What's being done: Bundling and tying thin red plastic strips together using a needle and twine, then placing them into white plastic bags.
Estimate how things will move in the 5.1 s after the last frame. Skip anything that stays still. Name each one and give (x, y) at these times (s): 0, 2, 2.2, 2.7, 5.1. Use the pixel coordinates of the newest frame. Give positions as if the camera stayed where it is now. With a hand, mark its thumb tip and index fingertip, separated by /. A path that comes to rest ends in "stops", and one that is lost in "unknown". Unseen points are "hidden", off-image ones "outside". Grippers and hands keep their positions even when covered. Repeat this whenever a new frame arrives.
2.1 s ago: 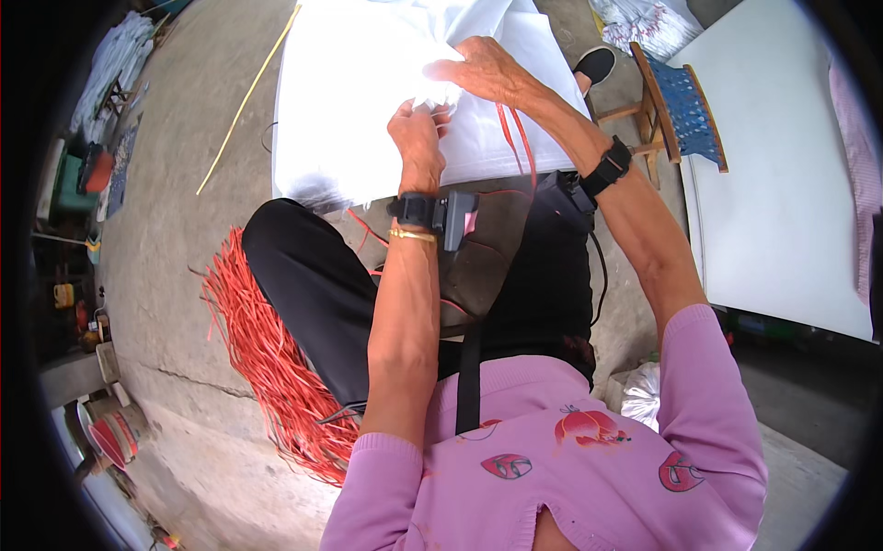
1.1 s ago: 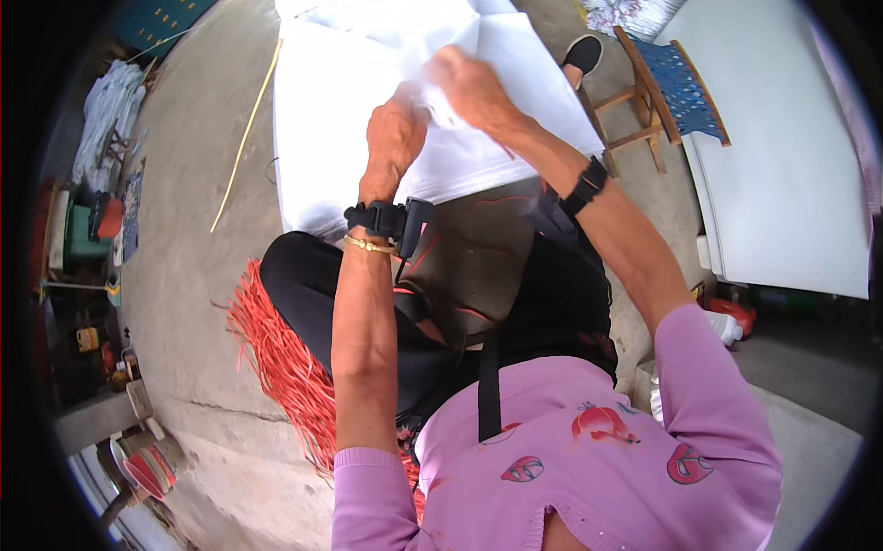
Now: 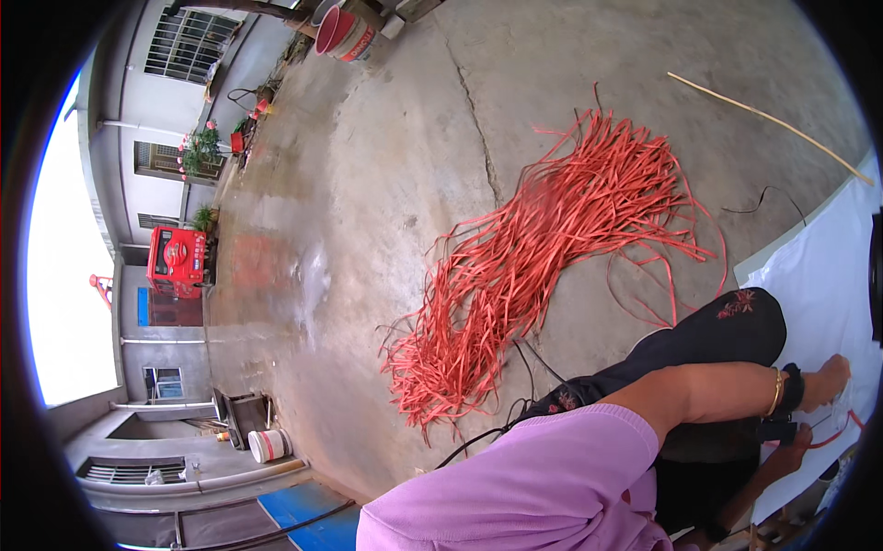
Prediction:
white woven plastic bag: (844, 282) (855, 262) (860, 262) hidden hidden
thin red plastic strip: (835, 434) (833, 375) (778, 422) (739, 354) hidden
left hand: (856, 371)/(852, 381) (837, 338)/(833, 340) (842, 322)/(837, 328) unknown
right hand: (807, 431)/(815, 422) (832, 447)/(839, 430) (712, 504)/(709, 502) (596, 537)/(593, 537) (779, 537)/(773, 534)

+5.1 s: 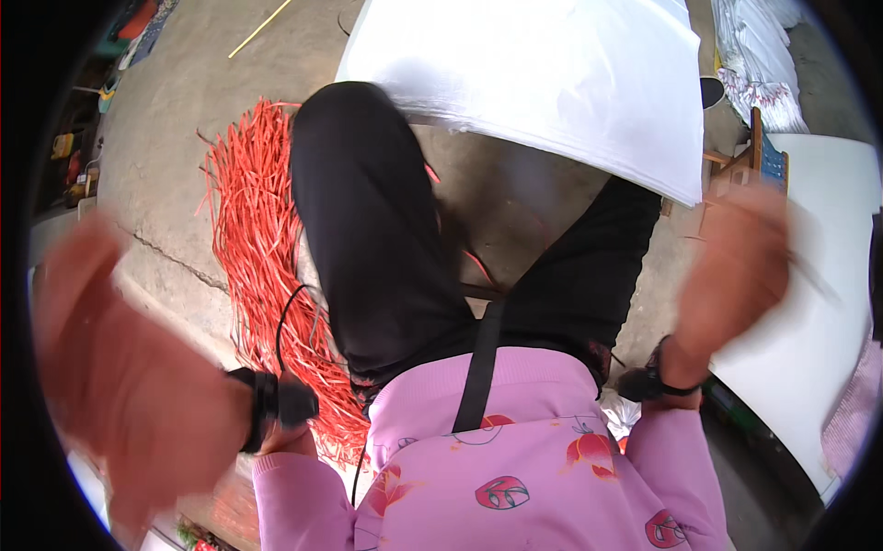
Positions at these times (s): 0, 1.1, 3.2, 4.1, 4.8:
long metal needle: (811, 280) hidden (451, 171) (461, 181) (467, 186)
thin red plastic strip: (476, 262) hidden (502, 260) (486, 250) (489, 251)
right hand: (735, 216)/(720, 221) (496, 162)/(500, 171) (492, 169)/(495, 169) (492, 175)/(494, 176) (496, 180)/(506, 186)

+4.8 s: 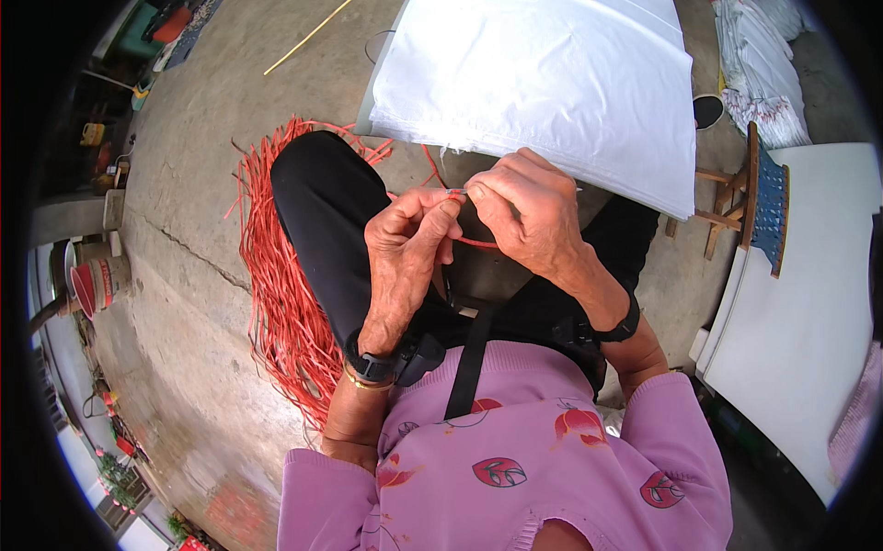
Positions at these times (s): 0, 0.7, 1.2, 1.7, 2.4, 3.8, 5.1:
white woven plastic bag: (545, 85) (545, 85) (545, 85) (549, 74) (574, 59) (551, 31) (554, 29)
long metal needle: (461, 191) (598, 179) (664, 182) (659, 165) (695, 148) (652, 116) (609, 79)
thin red plastic strip: (476, 242) (542, 235) (630, 222) (642, 231) (662, 235) (714, 213) (696, 180)
left hand: (457, 203)/(467, 200) (522, 184)/(525, 190) (589, 153)/(585, 139) (634, 187)/(639, 170) (655, 154)/(656, 149) (625, 102)/(632, 94) (558, 108)/(571, 79)
right hand: (485, 187)/(493, 192) (572, 187)/(541, 197) (681, 198)/(684, 211) (671, 180)/(673, 193) (687, 177)/(698, 178) (678, 140)/(683, 157) (641, 100)/(638, 131)

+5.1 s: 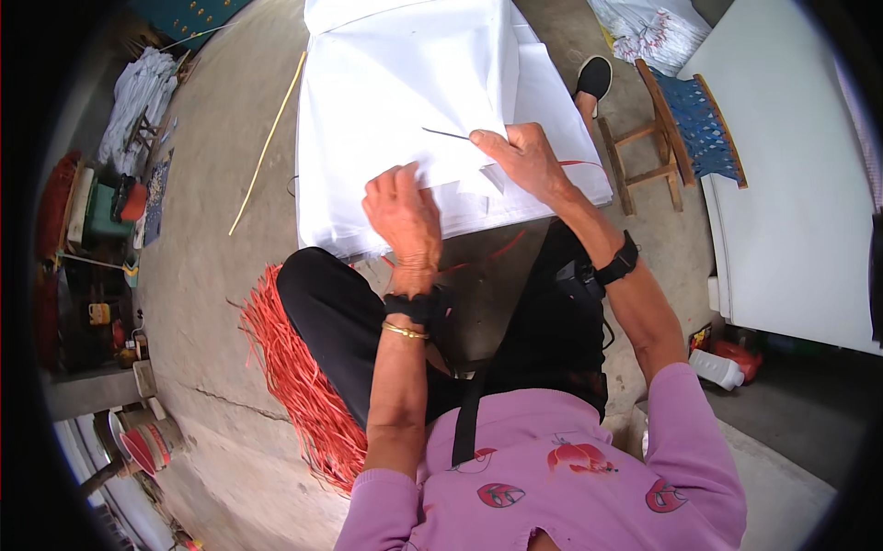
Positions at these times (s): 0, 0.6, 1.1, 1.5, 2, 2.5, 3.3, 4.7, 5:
white woven plastic bag: (414, 103) (407, 107) (405, 109) (393, 107) (393, 95) (388, 79) (397, 73) (407, 85) (400, 82)
long metal needle: (448, 134) (423, 142) (424, 165) (400, 152) (394, 149) (397, 148) (402, 147) hidden (420, 148)
thin red plastic strip: (577, 164) (553, 170) (547, 164) (542, 147) (541, 154) (544, 146) (554, 147) (556, 142) (558, 138)
left hand: (423, 184)/(414, 158) (456, 172)/(449, 155) (421, 179)/(422, 174) (370, 210)/(358, 192) (404, 185)/(402, 177) (413, 186)/(414, 168) (435, 176)/(424, 164) (410, 178)/(412, 169) (390, 171)/(391, 160)
right hand: (481, 133)/(503, 157) (448, 142)/(471, 175) (441, 161)/(483, 169) (427, 148)/(472, 159) (420, 147)/(458, 164) (417, 176)/(444, 175) (421, 143)/(454, 147) (437, 159)/(473, 161) (420, 153)/(478, 148)

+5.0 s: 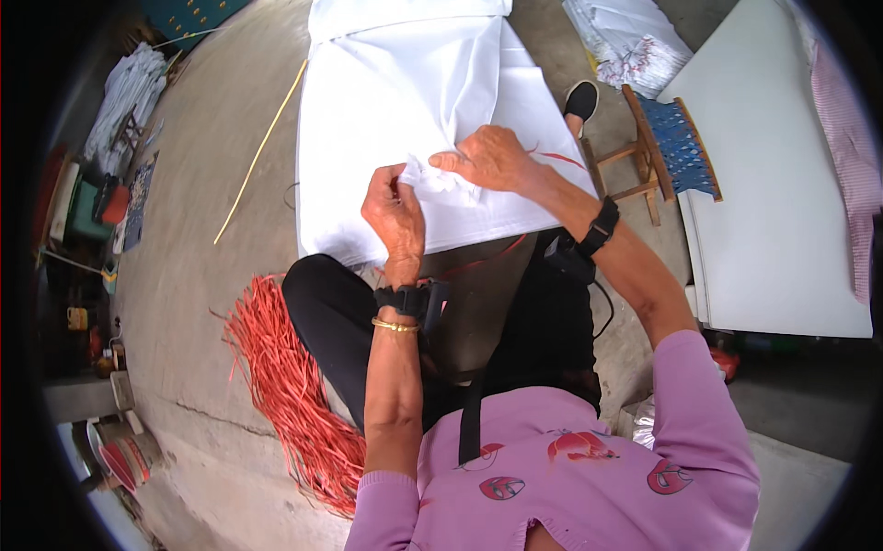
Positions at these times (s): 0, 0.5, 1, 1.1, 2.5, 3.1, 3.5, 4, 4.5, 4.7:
white woven plastic bag: (414, 96) (410, 99) (415, 96) (416, 97) (409, 86) (402, 91) (394, 85) (377, 85) (402, 74) outside
long metal needle: (430, 161) (412, 163) (440, 167) (440, 177) (456, 193) (461, 167) hidden hidden hidden hidden
thin red plastic strip: (559, 157) (552, 162) (556, 142) (552, 142) (496, 150) (524, 101) (496, 109) (485, 248) (509, 90) outside
left hand: (401, 182)/(403, 171) (433, 189)/(410, 175) (420, 188)/(416, 179) (426, 183)/(422, 173) (411, 129)/(430, 135) (415, 144)/(422, 140) (382, 130)/(388, 127) (385, 145)/(390, 143) (389, 53)/(389, 34) unknown
right hand: (433, 166)/(483, 164) (432, 154)/(465, 164) (461, 155)/(485, 152) (460, 167)/(479, 160) (468, 215)/(483, 216) (476, 178)/(467, 188) (481, 238)/(494, 264) (619, 362)/(613, 368) (621, 369)/(618, 375) (606, 338)/(602, 347)

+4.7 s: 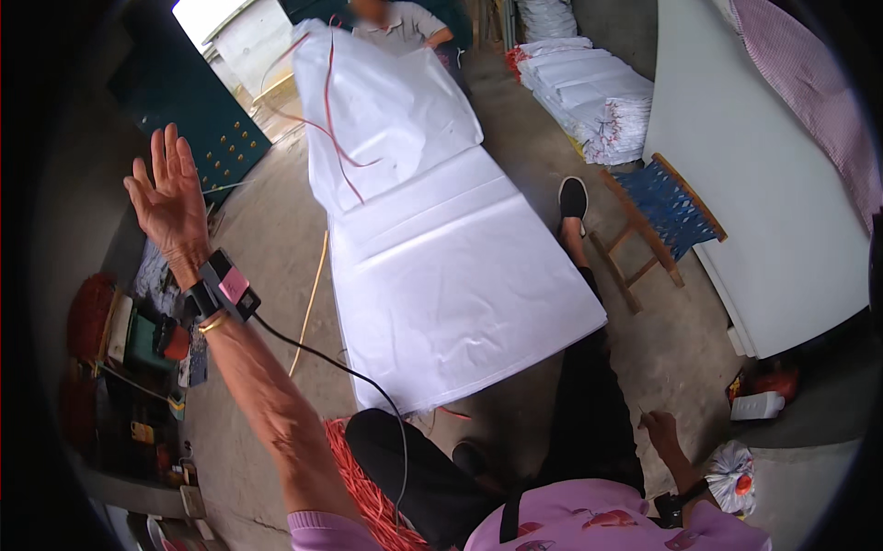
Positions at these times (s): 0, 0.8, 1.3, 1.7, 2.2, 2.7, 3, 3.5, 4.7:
long metal needle: hidden (581, 387) (588, 384) (576, 388) (559, 402) (555, 411) (524, 415) (472, 419) (410, 436)
bunch of red plastic strips: (362, 489) (362, 489) (362, 489) (362, 489) (362, 489) (362, 489) (362, 489) (362, 489) (336, 536)
left hand: (144, 187)/(159, 156) outside (429, 511)/(409, 518) (415, 515)/(402, 521) (403, 505)/(387, 512) (433, 489)/(419, 493) (428, 491)/(404, 498) (417, 488)/(398, 489) (431, 485)/(426, 485)
right hand: (649, 418)/(648, 426) (590, 388)/(591, 385) (598, 387)/(600, 384) (585, 390)/(590, 389) (570, 408)/(577, 403) (563, 414)/(568, 411) (530, 428)/(537, 424) (477, 425)/(483, 423) (414, 450)/(426, 446)

